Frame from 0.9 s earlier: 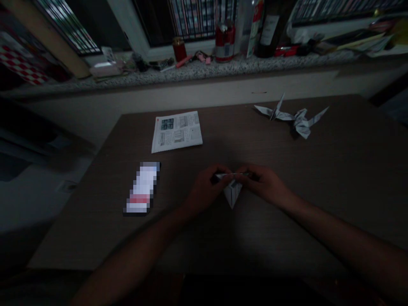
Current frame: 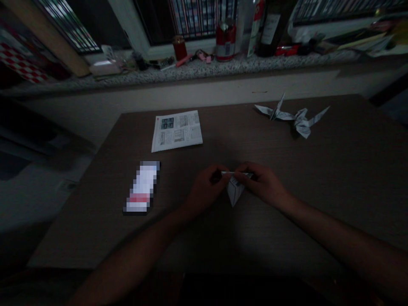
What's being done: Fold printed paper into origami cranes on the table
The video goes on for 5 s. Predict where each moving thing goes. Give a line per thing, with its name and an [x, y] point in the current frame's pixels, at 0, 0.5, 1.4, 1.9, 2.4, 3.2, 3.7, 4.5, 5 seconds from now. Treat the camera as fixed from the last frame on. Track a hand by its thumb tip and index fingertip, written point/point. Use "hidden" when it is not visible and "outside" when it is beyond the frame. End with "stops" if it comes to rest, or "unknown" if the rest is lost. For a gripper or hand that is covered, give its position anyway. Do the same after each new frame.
left hand: [231, 174]/[229, 175] [230, 173]/[227, 178] [229, 173]/[226, 172] [228, 174]/[225, 175] [232, 177]/[230, 178] [224, 171]/[223, 175] [228, 187]/[232, 175] [231, 192]/[234, 176] [231, 195]/[237, 179]
right hand: [234, 174]/[234, 178] [234, 175]/[233, 178] [237, 172]/[234, 163] [235, 173]/[235, 176] [233, 175]/[237, 182] [237, 174]/[235, 177] [238, 172]/[234, 169] [237, 186]/[230, 172] [239, 187]/[231, 171]

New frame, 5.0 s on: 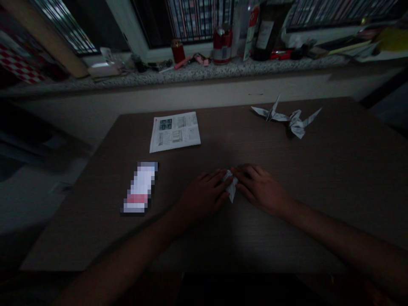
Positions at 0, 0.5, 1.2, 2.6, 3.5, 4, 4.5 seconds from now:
left hand: [229, 195]/[234, 179] [229, 196]/[234, 179] [227, 189]/[229, 177] [225, 183]/[227, 168] [218, 180]/[221, 168] [218, 179]/[222, 169] [221, 186]/[229, 176]
right hand: [236, 186]/[229, 171] [244, 184]/[238, 167] [238, 192]/[228, 171] [236, 186]/[231, 172] [240, 178]/[234, 171] [243, 180]/[238, 177] [239, 187]/[234, 182]

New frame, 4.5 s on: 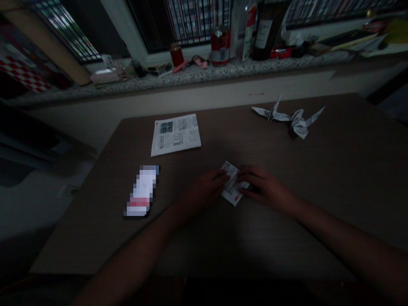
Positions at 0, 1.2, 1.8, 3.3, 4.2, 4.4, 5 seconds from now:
partly folded printed origami paper: [232, 183] [232, 183] [231, 183] [231, 182] [229, 172] [228, 169] [228, 167]
left hand: [223, 188]/[231, 179] [231, 196]/[233, 177] [226, 199]/[228, 181] [221, 187]/[228, 174] [217, 169]/[220, 167] [217, 168]/[220, 162] [215, 174]/[221, 164]
right hand: [241, 189]/[235, 184] [239, 195]/[233, 181] [238, 192]/[232, 178] [244, 184]/[232, 176] [233, 170]/[230, 164] [234, 169]/[228, 158] [232, 169]/[225, 158]

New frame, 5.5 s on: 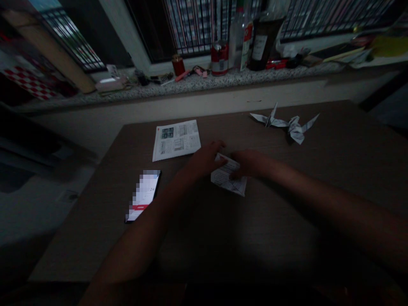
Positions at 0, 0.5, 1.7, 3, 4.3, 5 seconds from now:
partly folded printed origami paper: [228, 176] [237, 184] [237, 188] [231, 189] [230, 209] [233, 185]
left hand: [224, 161]/[225, 148] [220, 172]/[218, 169] [222, 186]/[229, 181] [222, 175]/[221, 178] [233, 187]/[233, 189] [230, 187]/[229, 172]
right hand: [232, 178]/[229, 164] [234, 181]/[233, 169] [237, 186]/[236, 177] [245, 171]/[245, 173] [238, 185]/[236, 187] [247, 171]/[246, 175]

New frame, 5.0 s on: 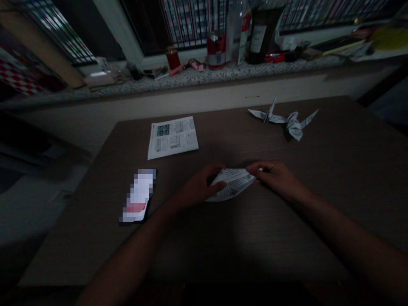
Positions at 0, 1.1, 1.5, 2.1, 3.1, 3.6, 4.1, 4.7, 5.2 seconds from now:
partly folded printed origami paper: [231, 183] [244, 188] [239, 192] [241, 197] stops
left hand: [228, 185]/[227, 170] [222, 173]/[222, 167] [220, 168]/[222, 169] [215, 167]/[221, 168] [221, 169]/[223, 170] [224, 171]/[224, 170] [220, 168]/[224, 169] stops
right hand: [245, 168]/[244, 172] [241, 177]/[244, 179] [238, 180]/[238, 184] [237, 188]/[237, 189] [238, 191]/[239, 190] stops

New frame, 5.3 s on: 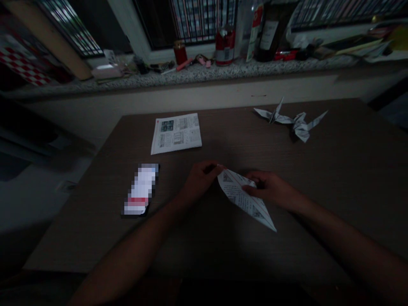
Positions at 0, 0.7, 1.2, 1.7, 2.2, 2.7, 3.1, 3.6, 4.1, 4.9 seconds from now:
partly folded printed origami paper: [245, 196] [245, 196] [246, 196] [245, 197] [247, 196] [247, 195] [243, 184] [236, 192] [239, 181] [241, 184]
left hand: [223, 167]/[225, 170] [228, 170]/[228, 172] [225, 167]/[229, 173] [229, 174]/[229, 173] [224, 188]/[238, 186] [227, 190]/[238, 188] [225, 187]/[234, 183] [227, 183]/[236, 182] [225, 180]/[225, 176] [228, 185]/[231, 168]
right hand: [241, 190]/[242, 188] [243, 189]/[241, 188] [243, 189]/[241, 188] [242, 189]/[241, 187] [243, 185]/[246, 184] [247, 182]/[244, 184] [269, 157]/[257, 170] [244, 174]/[243, 174] [238, 167]/[237, 163] [244, 175]/[237, 172]

